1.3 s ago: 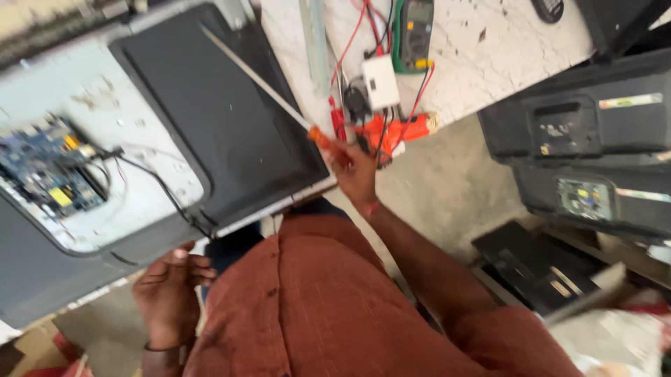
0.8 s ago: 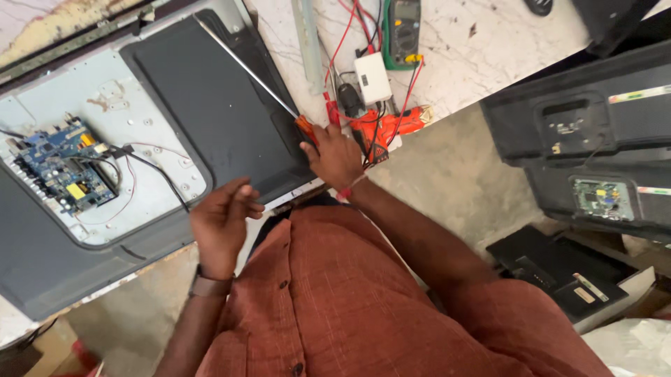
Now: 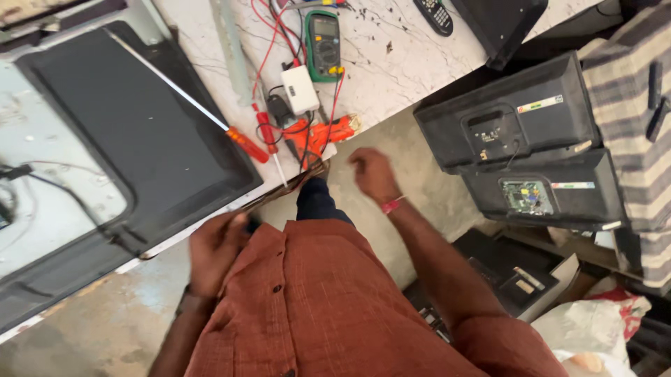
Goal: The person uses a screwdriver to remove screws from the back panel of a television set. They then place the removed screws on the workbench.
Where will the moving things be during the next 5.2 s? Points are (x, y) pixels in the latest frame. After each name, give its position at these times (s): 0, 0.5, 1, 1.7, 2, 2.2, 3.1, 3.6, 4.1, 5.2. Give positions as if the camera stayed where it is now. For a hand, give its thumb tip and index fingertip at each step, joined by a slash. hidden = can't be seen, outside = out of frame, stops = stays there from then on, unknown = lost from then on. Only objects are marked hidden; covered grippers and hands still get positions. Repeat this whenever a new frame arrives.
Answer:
handful of small black screws: hidden hidden (422, 44) (406, 25) (398, 20) (404, 30) (409, 21) hidden hidden hidden
left hand: (241, 221)/(244, 214) (159, 228)/(172, 213) (138, 245)/(155, 236) (133, 264)/(155, 265) (134, 265)/(157, 268) (134, 265)/(158, 269) (133, 266)/(161, 276) (132, 268)/(162, 280) (131, 269)/(163, 286) (136, 255)/(159, 265)
right hand: (355, 163)/(348, 159) (416, 50)/(413, 43) (414, 42)/(417, 33) (400, 28)/(403, 17) (390, 21)/(396, 14) (386, 25)/(392, 19) (384, 25)/(392, 19) (394, 21)/(395, 14) (363, 18)/(375, 25) (409, 97)/(410, 97)

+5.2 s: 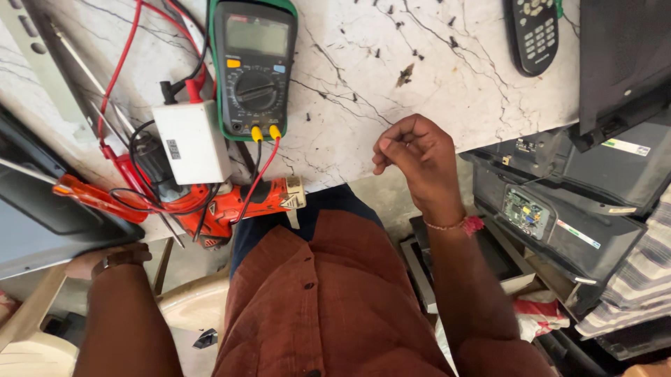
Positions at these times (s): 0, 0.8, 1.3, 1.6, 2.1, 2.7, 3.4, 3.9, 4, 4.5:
handful of small black screws: hidden (478, 55) (469, 38) (476, 44) (498, 69) (483, 61) hidden hidden hidden (416, 74)
left hand: (43, 260)/(89, 251) (38, 269)/(80, 260) (42, 270)/(82, 261) (48, 270)/(86, 261) (47, 267)/(85, 256) (49, 268)/(85, 257) (51, 264)/(85, 252) (52, 250)/(85, 237) (53, 250)/(86, 236) (60, 246)/(91, 232)
right hand: (383, 139)/(386, 138) (439, 40)/(457, 24) (433, 15)/(445, 17) (436, 22)/(446, 16) (465, 52)/(477, 42) (445, 44)/(458, 33) (500, 67)/(498, 66) (443, 88)/(448, 82) (435, 85)/(434, 74) (382, 72)/(387, 61)

